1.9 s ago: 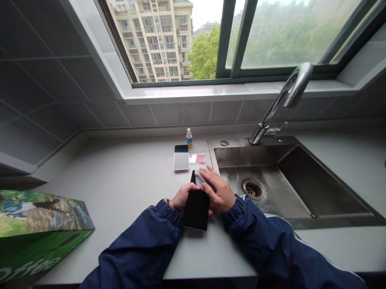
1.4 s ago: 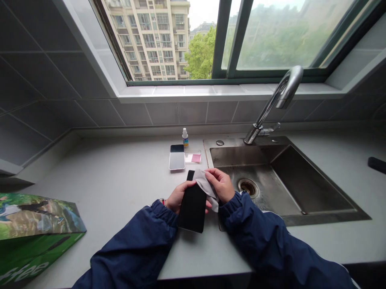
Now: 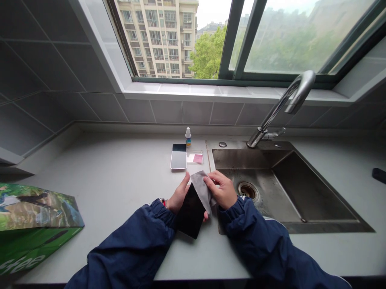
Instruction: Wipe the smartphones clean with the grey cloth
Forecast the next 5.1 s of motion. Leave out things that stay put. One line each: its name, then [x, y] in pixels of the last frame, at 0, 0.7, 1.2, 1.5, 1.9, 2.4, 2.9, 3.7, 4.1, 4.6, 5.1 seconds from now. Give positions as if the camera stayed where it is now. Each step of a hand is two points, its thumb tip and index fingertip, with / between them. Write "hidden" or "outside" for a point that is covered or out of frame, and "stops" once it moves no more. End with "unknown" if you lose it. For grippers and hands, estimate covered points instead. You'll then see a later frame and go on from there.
large black smartphone: [194, 208] [195, 211] [193, 210] [192, 200] [192, 200] [196, 206] [193, 203] [193, 199] stops
grey cloth: [202, 189] [203, 195] [206, 193] [211, 189] [209, 184] [205, 187] [210, 189] [210, 181] [207, 181] [205, 182] [217, 178]
left hand: [190, 173]/[217, 189] [196, 178]/[218, 195] [193, 176]/[218, 198] [183, 170]/[208, 186] [183, 169]/[208, 190] [190, 175]/[217, 186] [187, 173]/[216, 188] [181, 171]/[209, 183] [184, 173]/[213, 183] [185, 172]/[212, 187] [183, 171]/[209, 180]
right hand: [205, 178]/[202, 180] [195, 188]/[198, 182] [206, 175]/[203, 183] [210, 172]/[205, 178] [208, 174]/[203, 179] [200, 184]/[202, 183] [209, 172]/[204, 181] [203, 179]/[201, 183] [201, 184]/[200, 181] [200, 187]/[200, 180] [216, 169]/[214, 168]

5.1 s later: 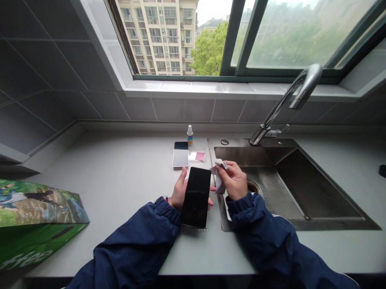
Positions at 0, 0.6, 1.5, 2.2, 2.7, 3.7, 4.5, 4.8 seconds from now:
grey cloth: [220, 176] [213, 170] [200, 180] [201, 179] [203, 179] [201, 183] [202, 180] [199, 182]
left hand: [186, 168]/[212, 178] [189, 169]/[215, 181] [190, 169]/[209, 169] [189, 168]/[210, 168] unknown
right hand: [219, 167]/[216, 166] [212, 174]/[208, 173] [198, 192]/[195, 172] [199, 190]/[195, 175] [202, 187]/[196, 173] [195, 199]/[190, 179] [196, 201]/[189, 182] [197, 196]/[192, 178]

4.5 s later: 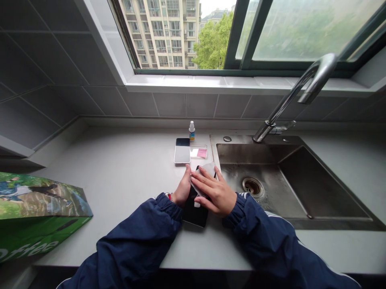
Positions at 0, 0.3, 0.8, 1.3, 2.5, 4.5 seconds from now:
large black smartphone: [197, 199] [197, 198] [194, 185] [196, 192] [195, 187] [202, 182]
grey cloth: [204, 177] [201, 179] [198, 189] [204, 175] [203, 184] [217, 223]
left hand: [190, 164]/[212, 168] [189, 164]/[213, 170] [179, 162]/[204, 167] [185, 162]/[209, 166] [183, 162]/[204, 165] [180, 151]/[190, 154]
right hand: [197, 198]/[191, 178] [199, 192]/[194, 174] [192, 228]/[184, 201] [199, 193]/[196, 173] [196, 203]/[193, 185] [211, 195]/[209, 201]

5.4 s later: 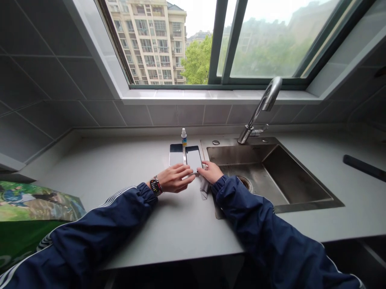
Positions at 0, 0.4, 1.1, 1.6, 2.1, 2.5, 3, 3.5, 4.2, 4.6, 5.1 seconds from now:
white-edged smartphone: [176, 155] [176, 155] [178, 154] [173, 157] [197, 171] [196, 172] [200, 169] [201, 173] [199, 169] [200, 173] [199, 173]
grey cloth: [204, 186] [204, 190] [207, 173] [208, 165] [212, 150] [195, 162] [193, 174] [196, 169] [192, 174] [202, 166] [202, 167]
left hand: [187, 183]/[195, 181] [185, 171]/[190, 167] [187, 158]/[168, 143] [176, 155]/[171, 155] [187, 163]/[200, 163] [184, 162]/[195, 161] [185, 162]/[200, 163] [185, 162]/[200, 162] [184, 161]/[199, 160] [200, 172]/[199, 162] [196, 172]/[197, 163]

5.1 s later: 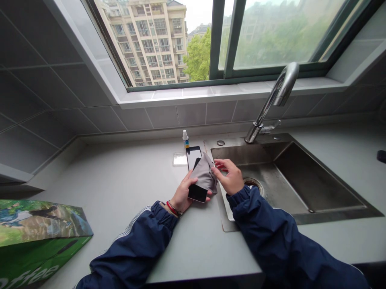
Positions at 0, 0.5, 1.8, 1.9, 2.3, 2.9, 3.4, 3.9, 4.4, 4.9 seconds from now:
white-edged smartphone: [201, 181] [200, 182] [200, 186] [200, 186] [199, 186] [195, 181] [194, 180] [199, 181] [195, 178] [191, 177]
grey cloth: [204, 173] [206, 174] [200, 173] [199, 174] [198, 177] [193, 188] [194, 190] [203, 171] [201, 172] [196, 181]
left hand: [198, 179]/[199, 168] [197, 178]/[200, 168] [182, 170]/[205, 170] [181, 170]/[205, 170] [179, 170]/[203, 170] [171, 169]/[199, 168] [172, 169]/[197, 165] [177, 170]/[200, 166] [174, 169]/[195, 164] [170, 169]/[192, 163]
right hand: [213, 168]/[214, 161] [221, 163]/[220, 160] [202, 187]/[197, 169] [201, 188]/[197, 170] [200, 191]/[193, 175] [193, 217]/[183, 201] [197, 211]/[187, 201] [207, 181]/[198, 171] [204, 183]/[198, 171] [201, 202]/[193, 194]

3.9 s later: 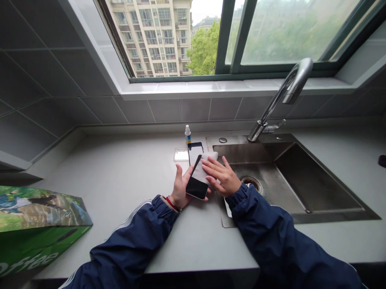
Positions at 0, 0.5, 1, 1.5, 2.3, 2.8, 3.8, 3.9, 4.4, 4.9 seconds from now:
white-edged smartphone: [201, 177] [196, 174] [193, 173] [199, 177] [201, 182] [204, 182] [195, 175] [196, 174] [200, 180] [192, 171]
grey cloth: [205, 167] [203, 168] [198, 177] [207, 170] [202, 167] [208, 162] [193, 179] [194, 178] [203, 169] [192, 180]
left hand: [179, 165]/[202, 162] [176, 164]/[197, 160] [172, 163]/[194, 159] [180, 164]/[202, 162] [184, 166]/[205, 164] [184, 167]/[206, 165] [176, 163]/[201, 162] [176, 163]/[201, 162] [188, 168]/[203, 163] [174, 163]/[197, 160]
right hand: [208, 178]/[200, 167] [206, 180]/[199, 167] [202, 198]/[195, 190] [213, 172]/[206, 167] [203, 181]/[198, 168] [208, 173]/[206, 158] [192, 209]/[184, 187] [193, 203]/[186, 184] [196, 190]/[196, 167] [190, 216]/[184, 191]

